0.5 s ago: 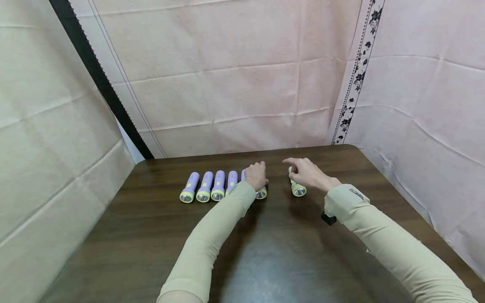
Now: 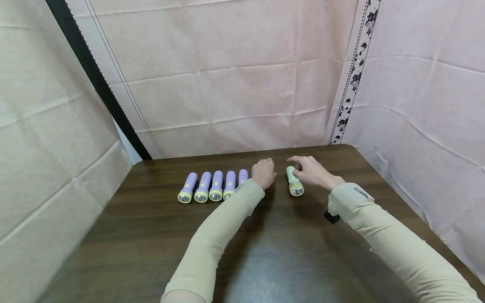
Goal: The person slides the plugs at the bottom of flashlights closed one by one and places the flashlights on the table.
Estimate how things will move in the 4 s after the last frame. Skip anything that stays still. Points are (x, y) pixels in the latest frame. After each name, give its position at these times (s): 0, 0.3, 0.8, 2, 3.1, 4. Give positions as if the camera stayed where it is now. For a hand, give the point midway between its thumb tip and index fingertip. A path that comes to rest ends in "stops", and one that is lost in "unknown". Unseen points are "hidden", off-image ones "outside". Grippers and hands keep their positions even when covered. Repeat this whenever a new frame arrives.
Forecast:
pale green flashlight: (294, 182) (294, 182) (293, 181) (284, 169) (283, 169) (273, 185)
left hand: (271, 169) (289, 170) (290, 173) (285, 166) (284, 165) (275, 174)
right hand: (289, 166) (294, 168) (299, 168) (296, 161) (291, 159) (294, 165)

